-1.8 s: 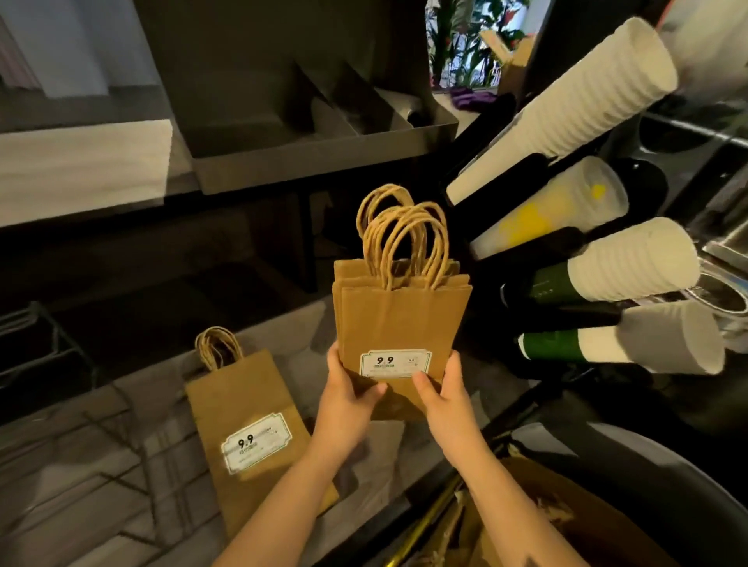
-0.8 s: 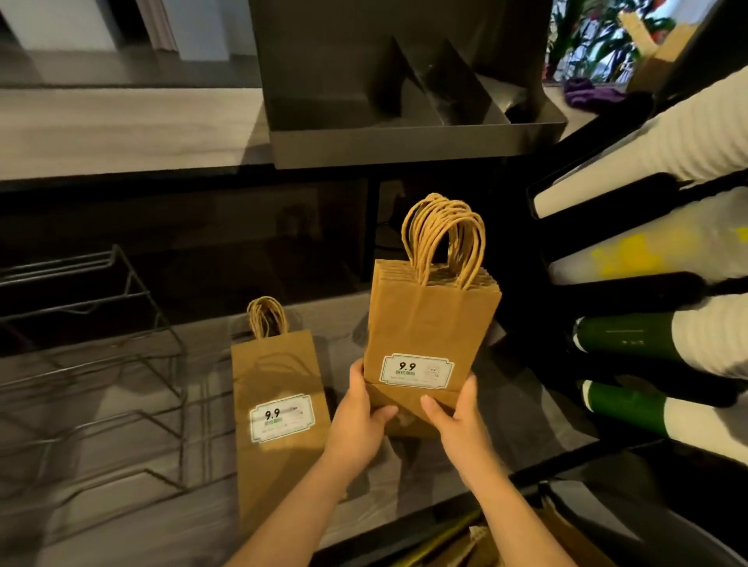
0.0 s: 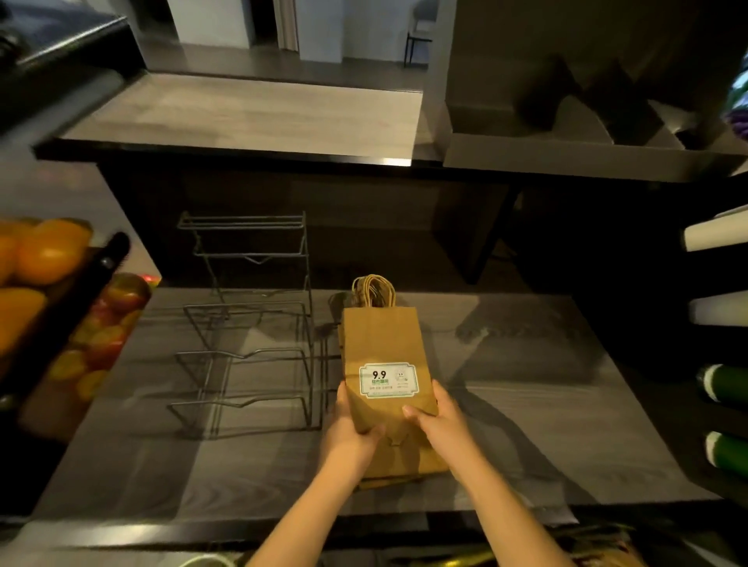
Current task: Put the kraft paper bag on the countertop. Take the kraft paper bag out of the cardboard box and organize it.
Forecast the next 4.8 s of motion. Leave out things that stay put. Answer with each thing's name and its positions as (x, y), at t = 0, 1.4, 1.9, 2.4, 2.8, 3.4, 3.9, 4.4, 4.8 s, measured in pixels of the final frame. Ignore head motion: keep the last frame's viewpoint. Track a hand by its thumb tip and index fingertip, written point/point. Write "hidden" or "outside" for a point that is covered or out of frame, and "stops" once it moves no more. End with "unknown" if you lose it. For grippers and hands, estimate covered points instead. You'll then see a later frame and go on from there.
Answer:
stack of kraft paper bags: (387, 372) (410, 381) (402, 381) (402, 381) (402, 381) hidden hidden hidden hidden
left hand: (384, 422)/(349, 376) (426, 423)/(429, 377) (465, 440)/(472, 399) outside outside outside outside outside outside
right hand: (400, 408)/(420, 377) (475, 433)/(482, 413) (505, 448)/(511, 424) outside outside outside outside outside outside

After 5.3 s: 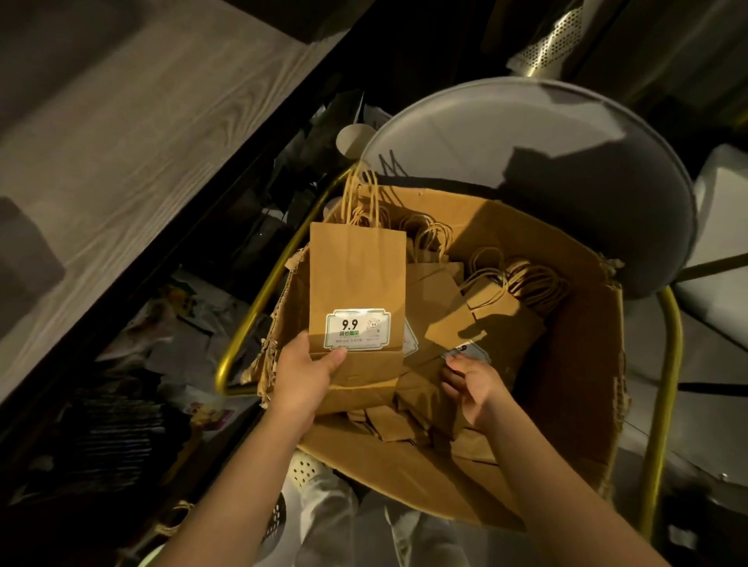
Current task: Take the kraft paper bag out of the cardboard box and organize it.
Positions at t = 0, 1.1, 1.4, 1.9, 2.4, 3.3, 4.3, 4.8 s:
bunch of kraft paper bags: (358, 318) (370, 324) (376, 332) (404, 362) (400, 352) (393, 355) (387, 353) (385, 345)
kraft paper bag with label: (482, 348) (479, 341) (448, 351) (408, 364) hidden hidden hidden hidden
kraft paper bag with label: hidden hidden hidden hidden (478, 347) (467, 346) (464, 337) (495, 330)
left hand: (343, 343)/(335, 324) (353, 348)/(354, 330) (387, 356)/(390, 342) (398, 383)/(373, 321) (395, 370)/(365, 309) (392, 374)/(360, 317) (385, 372)/(353, 316) (379, 363)/(363, 323)
right hand: (448, 363)/(448, 355) (531, 315)/(547, 298) (494, 316)/(493, 303) (456, 335)/(471, 313) (476, 388)/(494, 378) (458, 384)/(461, 386) (468, 363)/(483, 355) (542, 338)/(557, 315)

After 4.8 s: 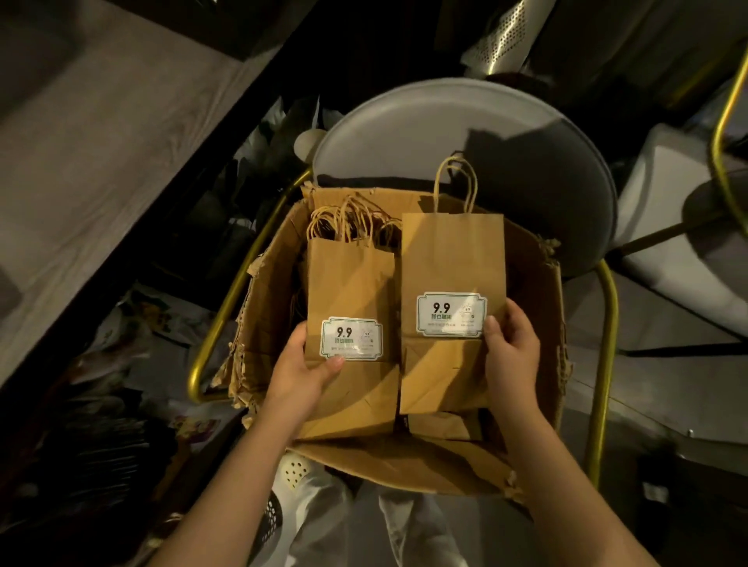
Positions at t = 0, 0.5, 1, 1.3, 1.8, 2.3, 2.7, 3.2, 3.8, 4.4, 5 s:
bunch of kraft paper bags: (352, 338) (368, 335) (356, 331) (356, 334) (357, 339) (355, 339) (356, 340) (358, 335) (364, 341) (355, 341) (350, 344)
kraft paper bag with label: (451, 313) (377, 335) hidden hidden hidden hidden hidden hidden hidden hidden hidden
kraft paper bag with label: hidden hidden (438, 327) (438, 327) (432, 328) (440, 327) (459, 317) (448, 329) (366, 338) hidden hidden
left hand: (343, 354)/(326, 318) (371, 348)/(345, 313) (350, 350)/(327, 309) (351, 353)/(330, 316) (354, 358)/(329, 321) (352, 358)/(327, 321) (352, 359)/(328, 324) (343, 339)/(335, 316) (359, 358)/(334, 321) (347, 359)/(324, 320) (342, 368)/(323, 326)
right hand: (491, 316)/(504, 295) (409, 332)/(424, 314) (439, 356)/(438, 348) (445, 366)/(448, 360) (428, 353)/(431, 356) (459, 347)/(467, 338) (499, 322)/(493, 316) (488, 299)/(492, 284) (414, 314)/(415, 307) (435, 364)/(450, 358) (412, 356)/(454, 350)

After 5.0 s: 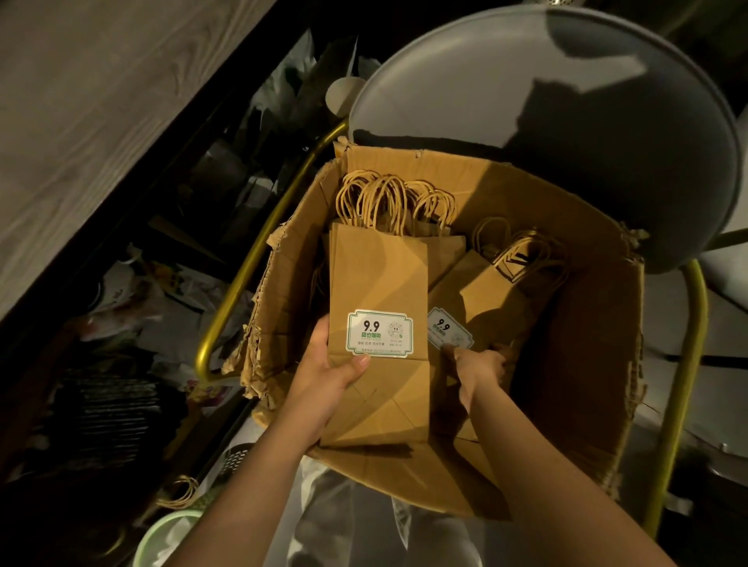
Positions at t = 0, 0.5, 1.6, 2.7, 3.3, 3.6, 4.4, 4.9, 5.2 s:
bunch of kraft paper bags: (379, 333) (377, 332) (377, 338) (390, 344) (390, 343) (390, 343) (396, 354) (422, 346) (412, 315)
kraft paper bag with label: (465, 325) (477, 342) (420, 333) hidden hidden hidden hidden hidden hidden
kraft paper bag with label: hidden hidden hidden (469, 319) (496, 362) (511, 347) (403, 354) hidden hidden
left hand: (368, 359)/(349, 309) (366, 356)/(345, 309) (393, 352)/(369, 313) (384, 368)/(355, 321) (384, 366)/(353, 319) (385, 367)/(354, 320) (399, 375)/(358, 322) (409, 377)/(383, 311) (393, 358)/(375, 299)
right hand: (443, 348)/(489, 344) (505, 350)/(516, 339) (446, 314)/(467, 301) (470, 340)/(476, 341) (540, 340)/(551, 320) (567, 326)/(576, 299) (448, 314)/(452, 303) (448, 328)/(462, 307) (485, 297)/(448, 302)

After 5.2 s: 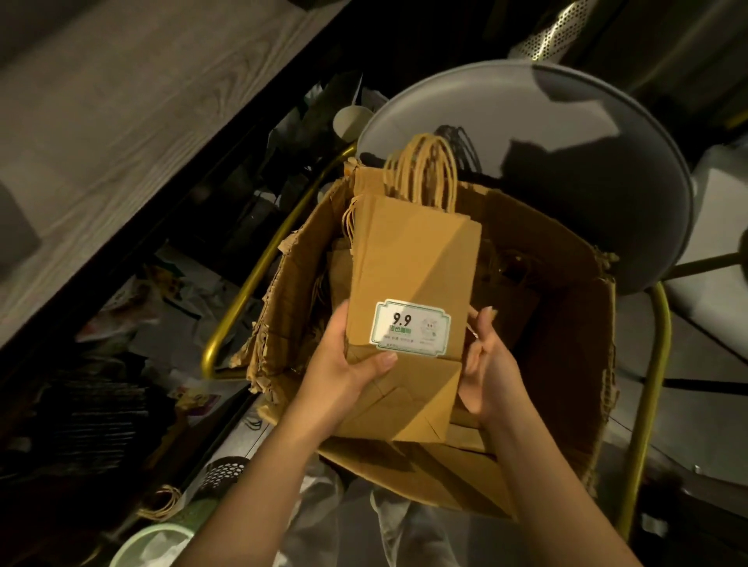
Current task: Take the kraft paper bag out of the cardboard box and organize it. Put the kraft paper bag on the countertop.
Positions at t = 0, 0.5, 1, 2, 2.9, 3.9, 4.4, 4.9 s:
bunch of kraft paper bags: (409, 321) (341, 301) (326, 301) (329, 301) (354, 316) (175, 136) hidden outside
kraft paper bag with label: hidden (425, 321) (416, 325) (451, 327) (364, 313) hidden hidden hidden
left hand: (392, 358)/(378, 303) (342, 337)/(308, 282) (328, 336)/(291, 279) (335, 333)/(295, 278) (366, 352)/(324, 293) (86, 233)/outside unknown
right hand: (476, 307)/(442, 312) (401, 338)/(409, 324) (375, 354)/(374, 346) (478, 344)/(487, 322) (390, 324)/(405, 298) (181, 197)/(246, 48) unknown

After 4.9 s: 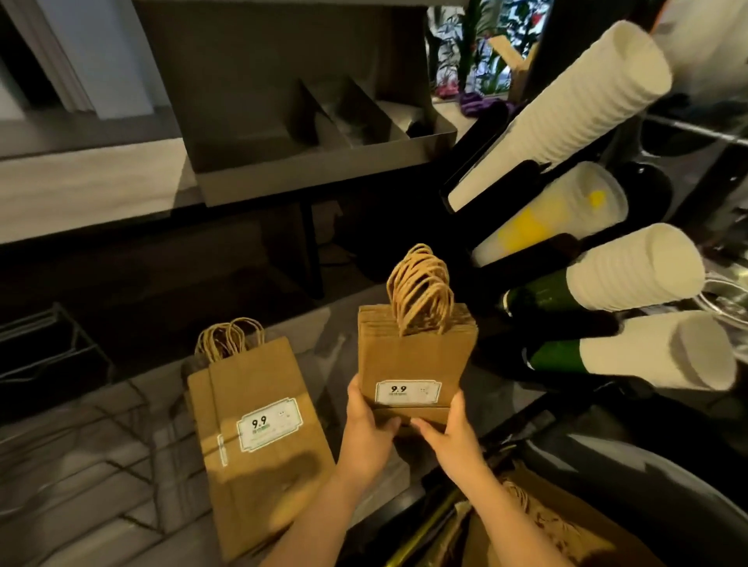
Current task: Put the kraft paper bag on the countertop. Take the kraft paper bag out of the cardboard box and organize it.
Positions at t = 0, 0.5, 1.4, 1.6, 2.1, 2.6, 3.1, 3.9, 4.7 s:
bunch of kraft paper bags: (413, 372) (334, 352) (249, 421) (251, 425) (244, 425) (244, 425) (244, 425) hidden hidden
left hand: (392, 420)/(378, 374) (325, 397)/(298, 365) (246, 460)/(226, 444) (239, 463)/(217, 444) (267, 431)/(237, 393) (421, 487)/(439, 477) outside outside outside
right hand: (410, 418)/(445, 380) (350, 394)/(370, 341) (259, 445)/(288, 400) (268, 426)/(296, 395) (308, 408)/(316, 395) (486, 481)/(479, 467) outside outside outside

